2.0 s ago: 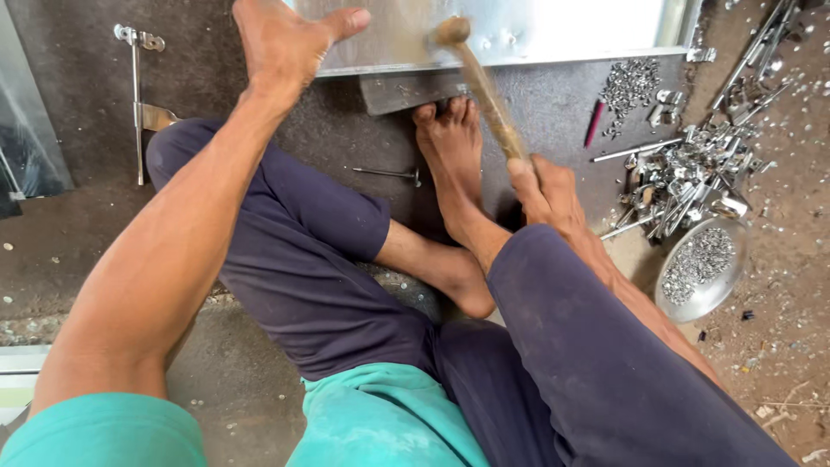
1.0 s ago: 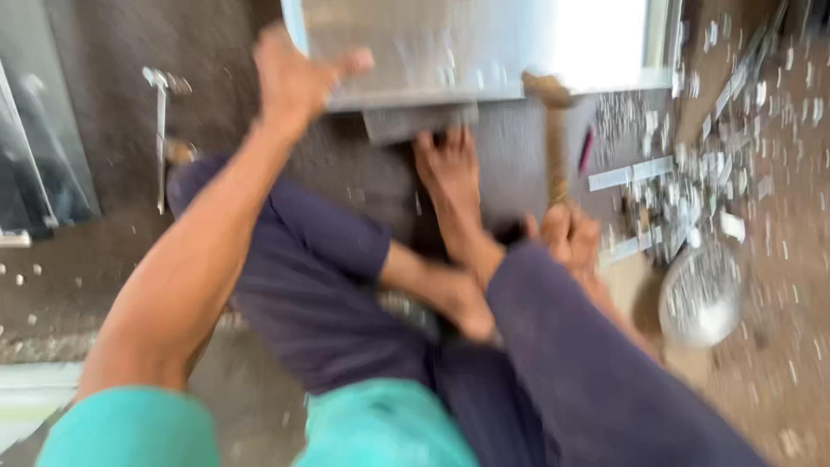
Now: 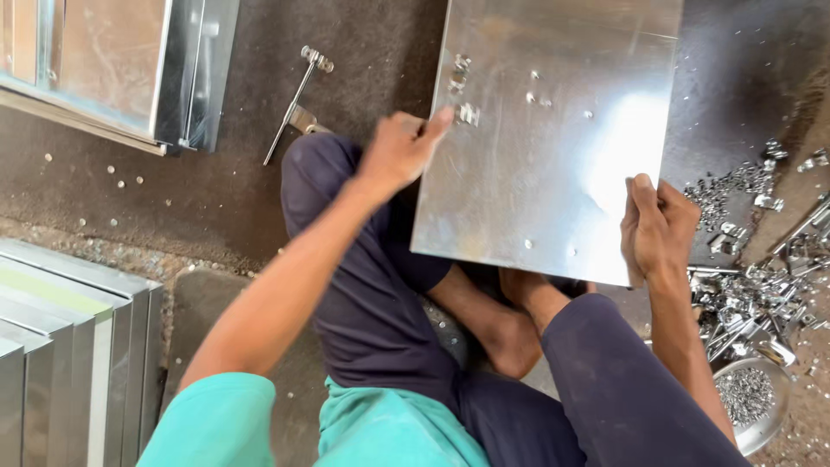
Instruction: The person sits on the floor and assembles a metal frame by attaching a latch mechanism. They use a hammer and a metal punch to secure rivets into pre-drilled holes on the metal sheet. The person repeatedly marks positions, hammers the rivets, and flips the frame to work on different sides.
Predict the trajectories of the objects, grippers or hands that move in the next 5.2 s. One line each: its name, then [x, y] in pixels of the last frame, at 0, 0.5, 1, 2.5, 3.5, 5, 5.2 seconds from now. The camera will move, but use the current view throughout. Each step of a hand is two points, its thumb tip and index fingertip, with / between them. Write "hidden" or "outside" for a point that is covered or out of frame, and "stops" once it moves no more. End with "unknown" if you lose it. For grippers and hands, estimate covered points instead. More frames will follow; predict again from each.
shiny sheet-metal door panel: [551, 123] [558, 133] [548, 149] stops
steel sliding bolt latch: [292, 109] [320, 110] [366, 95] [522, 80] [519, 86] [512, 91] [512, 92]
left hand: [435, 110]/[404, 143] [320, 85]/[314, 54] [358, 84]/[360, 67] [527, 94]/[527, 82] [534, 102]/[536, 90] [537, 106]/[526, 93] [536, 105]/[527, 93]
right hand: [638, 179]/[624, 201] [665, 194]/[667, 191] [732, 178]/[741, 168] [652, 121]/[653, 121] [571, 84]/[570, 83] [552, 88]/[553, 94] [552, 89]/[558, 97]

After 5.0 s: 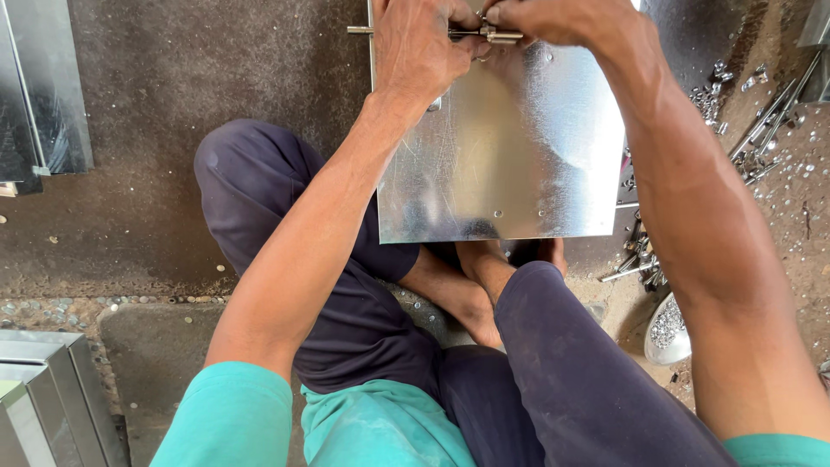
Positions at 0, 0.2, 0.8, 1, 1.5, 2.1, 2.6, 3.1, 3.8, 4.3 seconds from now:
wooden-handled hammer: hidden hidden hidden hidden hidden [647, 234] [647, 234] [620, 252] [601, 265] [538, 106]
shiny sheet-metal door panel: [499, 104] [499, 104] [498, 85] [494, 90] [669, 78] [520, 61] outside outside [445, 58] [440, 79]
steel sliding bolt latch: [456, 34] [456, 33] [434, 18] [427, 29] [477, 100] [530, 175] [504, 93] [473, 45] [455, 171] [449, 163]
left hand: [487, 46]/[473, 30] [486, 44]/[473, 30] [407, 63]/[378, 15] [418, 119]/[403, 32] [686, 222]/[812, 172] [437, 142]/[454, 128] outside outside [400, 86]/[424, 78] [411, 83]/[433, 77]
right hand: [501, 18]/[503, 24] [501, 18]/[508, 28] [492, 24]/outside [492, 45]/[494, 13] [765, 173]/[752, 130] [579, 115]/[548, 94] [503, 131]/[528, 77] [518, 41]/[534, 24] [604, 317]/[609, 300] [548, 170]/[537, 180]

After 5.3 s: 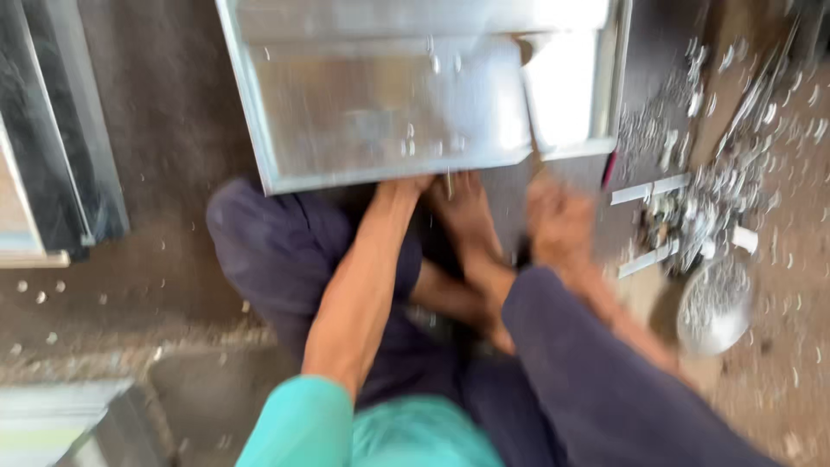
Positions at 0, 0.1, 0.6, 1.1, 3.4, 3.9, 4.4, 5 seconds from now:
wooden-handled hammer: [532, 110] [607, 69] [622, 43] [543, 60] [527, 154] stops
shiny sheet-metal door panel: [428, 78] [423, 74] [472, 63] [472, 56] outside stops
steel sliding bolt latch: [450, 184] [451, 186] [484, 157] [487, 154] hidden hidden hidden hidden
left hand: [400, 109]/[415, 103] [406, 116]/[421, 109] [426, 101]/[448, 97] [441, 130]/[500, 68] unknown
right hand: [543, 173]/[536, 183] [550, 154]/[568, 174] [561, 121]/[590, 119] [558, 147]/[557, 156] outside unknown

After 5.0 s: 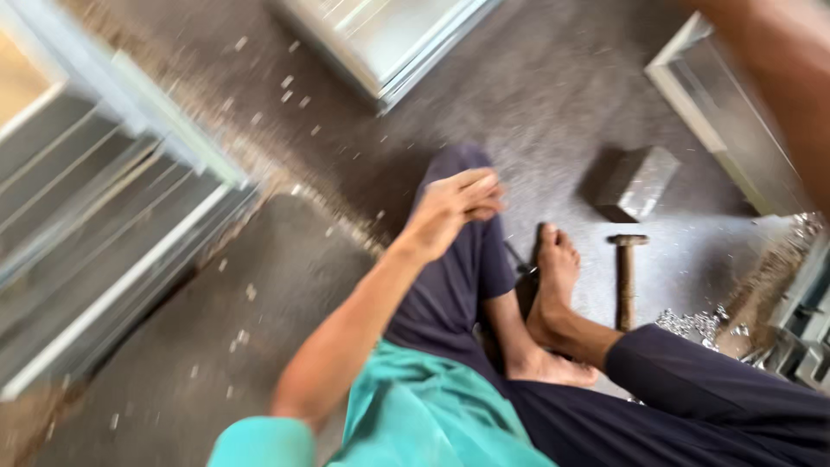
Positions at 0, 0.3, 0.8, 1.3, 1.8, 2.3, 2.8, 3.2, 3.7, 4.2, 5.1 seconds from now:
wooden-handled hammer: [625, 285] [625, 285] [625, 285] [625, 285] [625, 285] [625, 285] [625, 285] [625, 285] [660, 389] [694, 450] [766, 388]
shiny sheet-metal door panel: [739, 117] [701, 154] [811, 225] [723, 235] [674, 264] [686, 255] stops
rectangular steel anvil block: [638, 182] [638, 182] [655, 250] [601, 297] hidden hidden hidden hidden hidden hidden hidden
small steel latch bracket: hidden hidden hidden hidden hidden [658, 440] [632, 417] [609, 395] [621, 352] [614, 367] [603, 280]
left hand: [481, 178]/[493, 171] [563, 142]/[589, 142] [704, 182]/[700, 181] [580, 242]/[573, 231] [539, 264]/[535, 257] [623, 363]/[615, 355] [633, 400]/[623, 399] [646, 390]/[625, 393] [640, 370]/[645, 365] [607, 366]/[613, 358] [626, 316]/[645, 314]
right hand: [520, 126]/[526, 117] [650, 275]/[647, 272] [626, 228]/[650, 212] [689, 347]/[667, 328] [648, 361]/[642, 361] [653, 425]/[659, 426] [693, 413]/[702, 410] [720, 450]/[727, 465] [647, 388]/[654, 384] [616, 451]/[617, 444] [639, 438]/[646, 456]

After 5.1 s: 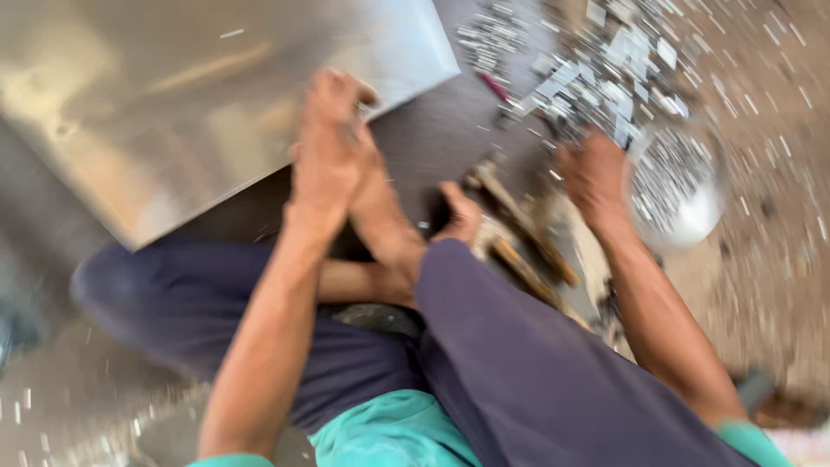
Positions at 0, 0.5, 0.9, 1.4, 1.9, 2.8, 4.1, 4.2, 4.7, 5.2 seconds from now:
steel sliding bolt latch: hidden [622, 90] [392, 42] [376, 50] [356, 167] [375, 66] [337, 97] [338, 100] [336, 99] [344, 107]
small steel latch bracket: [319, 107] [200, 93] [221, 73] [229, 79] [234, 77] [233, 65] hidden hidden hidden hidden
left hand: [362, 122]/[368, 102] [213, 101]/[197, 72] [230, 81]/[221, 59] [255, 79]/[226, 46] [222, 83]/[209, 69] [260, 82]/[233, 49] [295, 141]/[284, 122] [295, 141]/[285, 123] [277, 87]/[260, 80] [277, 41]/[236, 22]
right hand: [559, 144]/[580, 149] [440, 165]/[457, 158] [356, 91]/[352, 85] [340, 92]/[330, 94] [343, 149]/[338, 161] [356, 87]/[339, 94] [344, 112]/[312, 86] [349, 106]/[312, 84] [350, 97]/[309, 83] [399, 89]/[368, 59]

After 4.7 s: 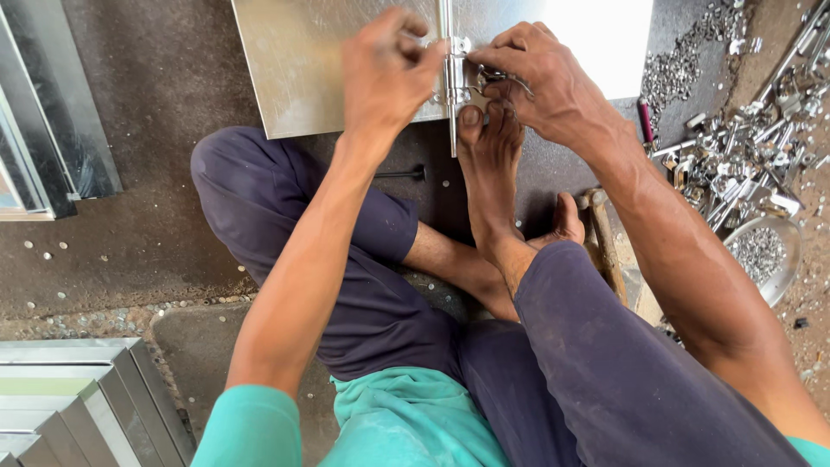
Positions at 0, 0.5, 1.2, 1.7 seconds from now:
pink marker pen: [646, 122] [646, 122] [675, 81] [481, 90]
left hand: [442, 50]/[427, 38] outside unknown
right hand: [509, 82]/[477, 55] [561, 88]/[547, 49] [666, 105]/[677, 79] [479, 92]/[479, 78]

